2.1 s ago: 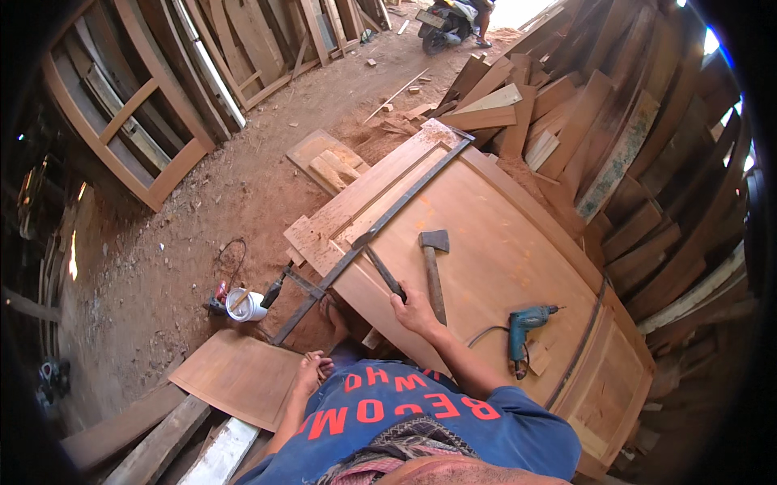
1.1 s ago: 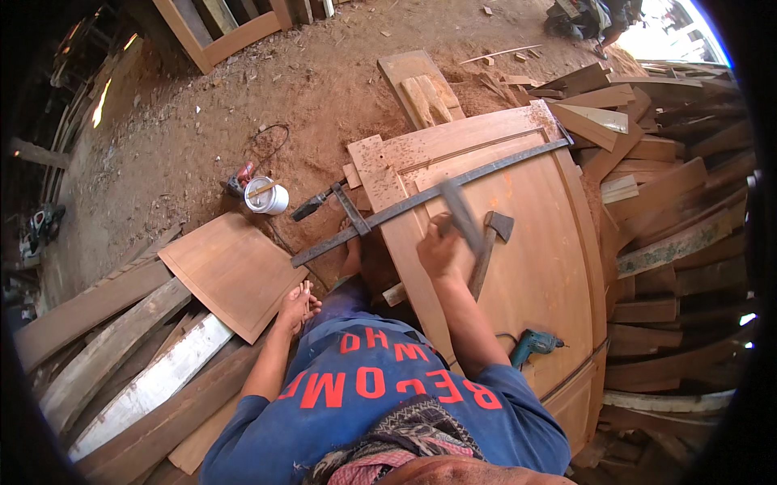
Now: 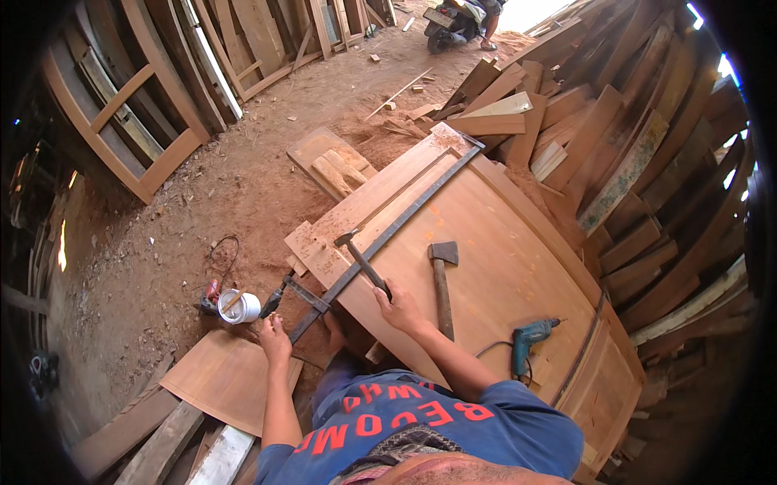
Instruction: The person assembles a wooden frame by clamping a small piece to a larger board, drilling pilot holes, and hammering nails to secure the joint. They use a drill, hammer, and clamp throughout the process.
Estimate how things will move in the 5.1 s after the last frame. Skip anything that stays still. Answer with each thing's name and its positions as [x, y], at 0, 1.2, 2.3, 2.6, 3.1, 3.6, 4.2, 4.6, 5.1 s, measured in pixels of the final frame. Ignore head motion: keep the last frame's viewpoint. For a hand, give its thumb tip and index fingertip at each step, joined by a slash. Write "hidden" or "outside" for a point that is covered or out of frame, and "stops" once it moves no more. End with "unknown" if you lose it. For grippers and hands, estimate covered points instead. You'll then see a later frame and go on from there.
dark-handled hammer: [363, 263] [360, 260] [359, 253] [410, 255] [427, 251] [407, 245] [337, 245] stops
long steel bar clamp: [386, 236] [386, 236] [386, 236] [386, 236] [386, 236] [386, 236] [386, 236] [376, 247] [372, 249]
small wooden peg: [272, 323] [284, 320] [300, 286] [379, 269] [347, 239] [306, 231] [311, 236] stops
left hand: [275, 316]/[275, 314] [289, 316]/[286, 319] [293, 271]/[300, 271] [393, 266]/[390, 269] [358, 238]/[357, 234] [311, 232]/[308, 228] [313, 240]/[314, 229] [287, 265]/[287, 285] [280, 280]/[281, 295]
right hand: [377, 290]/[382, 288] [377, 285]/[380, 279] [376, 274]/[384, 274] [421, 279]/[425, 280] [434, 277]/[436, 283] [417, 273]/[421, 277] [356, 262]/[363, 259] [361, 262]/[366, 256] [360, 265]/[367, 264]

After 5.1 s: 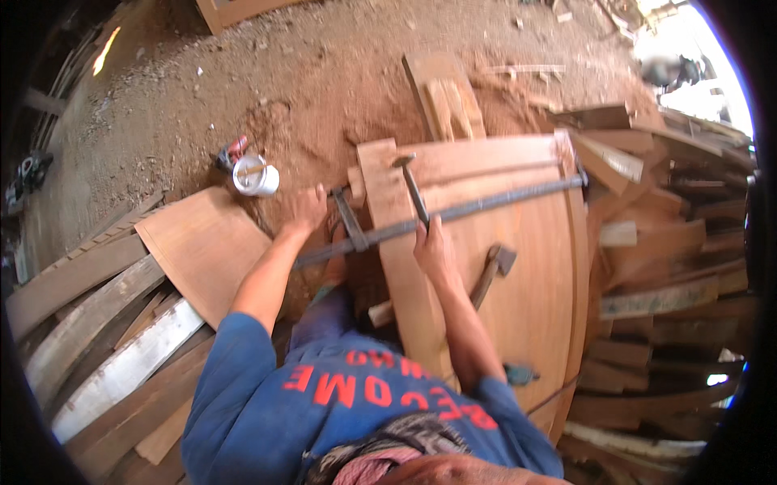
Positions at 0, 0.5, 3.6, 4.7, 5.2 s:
dark-handled hammer: [414, 192] [429, 176] outside [576, 288] [564, 282]
long steel bar clamp: [444, 215] [449, 213] [491, 197] stops
small wooden peg: [446, 248] [446, 248] [446, 248] [542, 151] [558, 140]
left hand: [323, 186]/[314, 201] [319, 187]/[311, 199] [484, 302]/[498, 283] [541, 159]/[538, 154] [554, 146]/[553, 144]
right hand: [425, 225]/[432, 228] [429, 220]/[438, 220] outside [554, 284]/[549, 288] [545, 277]/[539, 282]

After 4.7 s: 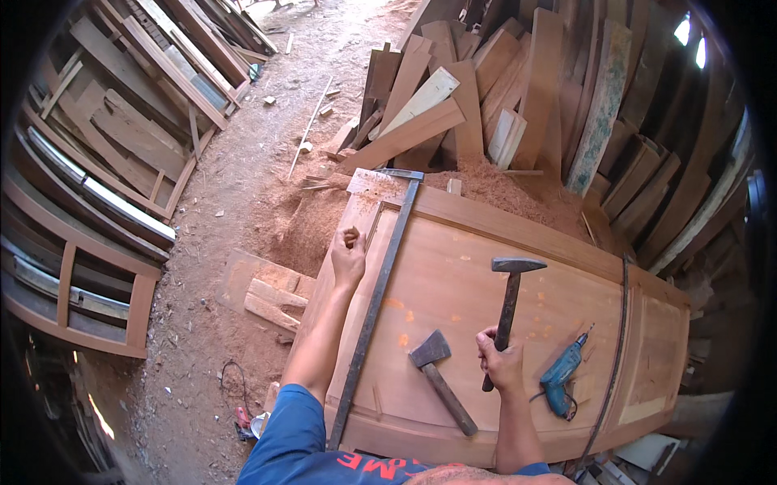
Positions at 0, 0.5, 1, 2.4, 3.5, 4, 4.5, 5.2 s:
dark-handled hammer: [509, 303] [499, 298] [498, 279] [397, 207] [430, 188] [405, 195] [461, 232] [473, 303]
small wooden peg: [351, 238] [356, 196] [368, 187] stops
left hand: [363, 235]/[357, 234] [364, 196]/[363, 195] [369, 190]/[370, 185] [318, 326]/[295, 315] [320, 328]/[301, 319] [319, 328]/[300, 319] [317, 331]/[299, 318] [373, 400]/[382, 393]
right hand: [482, 335]/[483, 340] [475, 326]/[477, 331] [475, 305]/[477, 312] [412, 223]/[417, 217] [414, 219]/[422, 217] [413, 224]/[422, 222] [467, 262]/[470, 269] [482, 331]/[486, 334]

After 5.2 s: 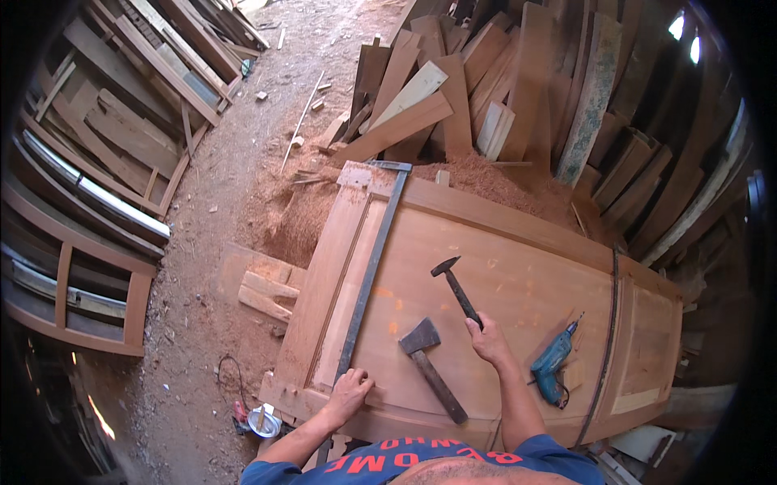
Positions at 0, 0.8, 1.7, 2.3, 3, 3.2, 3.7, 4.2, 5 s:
dark-handled hammer: [459, 292] [448, 279] [452, 262] [369, 184] [397, 132] [397, 197] [375, 188] [375, 173] [381, 189]
small wooden peg: [365, 382] [347, 285] [348, 176] [351, 180] [357, 183] stops
left hand: [364, 390]/[373, 382] [353, 282]/[350, 280] [351, 176]/[350, 173] [350, 180]/[347, 171] [345, 365]/[311, 352] [347, 362]/[313, 346] stops
right hand: [469, 320]/[473, 322] [458, 305]/[463, 310] [462, 293]/[465, 296] [388, 204]/[391, 196] [394, 178]/[399, 178] [401, 203]/[409, 200] [390, 212]/[398, 206] [386, 203]/[394, 201] [394, 211]/[403, 210]

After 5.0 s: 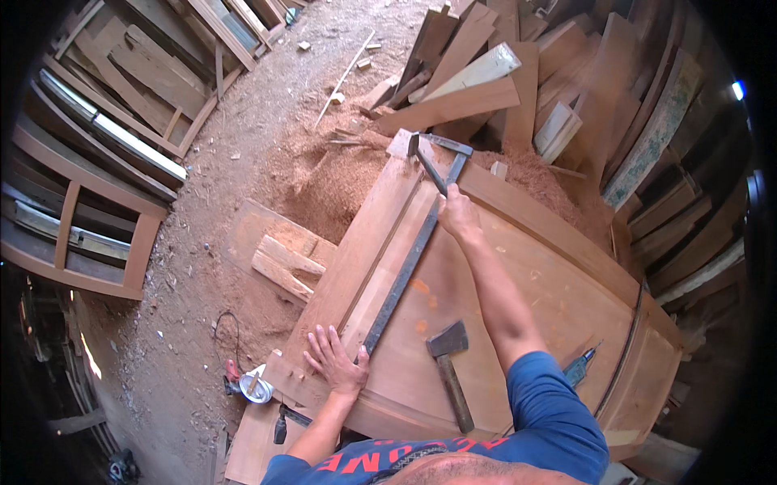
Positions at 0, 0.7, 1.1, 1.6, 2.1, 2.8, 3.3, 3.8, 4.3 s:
dark-handled hammer: [430, 169] [517, 314] [517, 332] stops
long steel bar clamp: [396, 291] [396, 291] [396, 291] [369, 310] stops
left hand: [362, 349]/[328, 328] [338, 352]/[312, 334] [271, 408]/[247, 403] [293, 413]/[286, 408] stops
right hand: [441, 195]/[450, 196] [528, 349]/[536, 341] [528, 362]/[529, 356] [497, 397]/[496, 390] [473, 413]/[472, 407] [457, 424]/[458, 417] [449, 427]/[449, 420] [436, 431]/[436, 425] [430, 434]/[430, 428]

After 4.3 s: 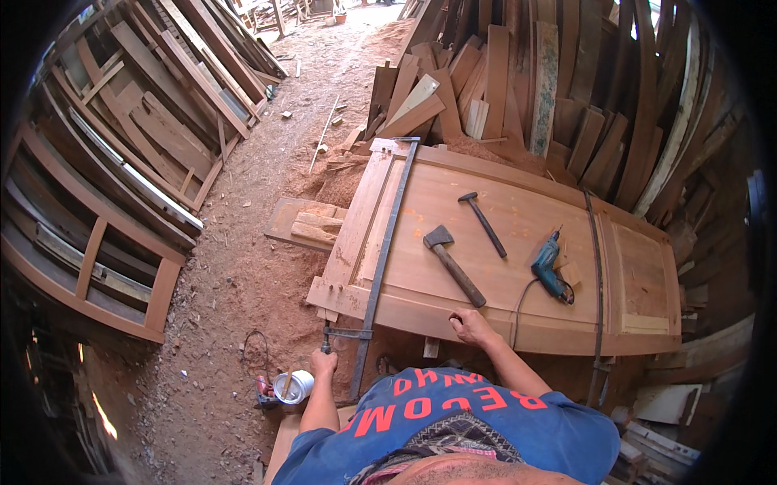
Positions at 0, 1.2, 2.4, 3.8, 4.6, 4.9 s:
right hand: [453, 320]/[452, 319] [450, 321]/[449, 319] [453, 323]/[452, 322] [453, 326]/[452, 325] [464, 331]/[462, 330] [467, 337]/[467, 336]

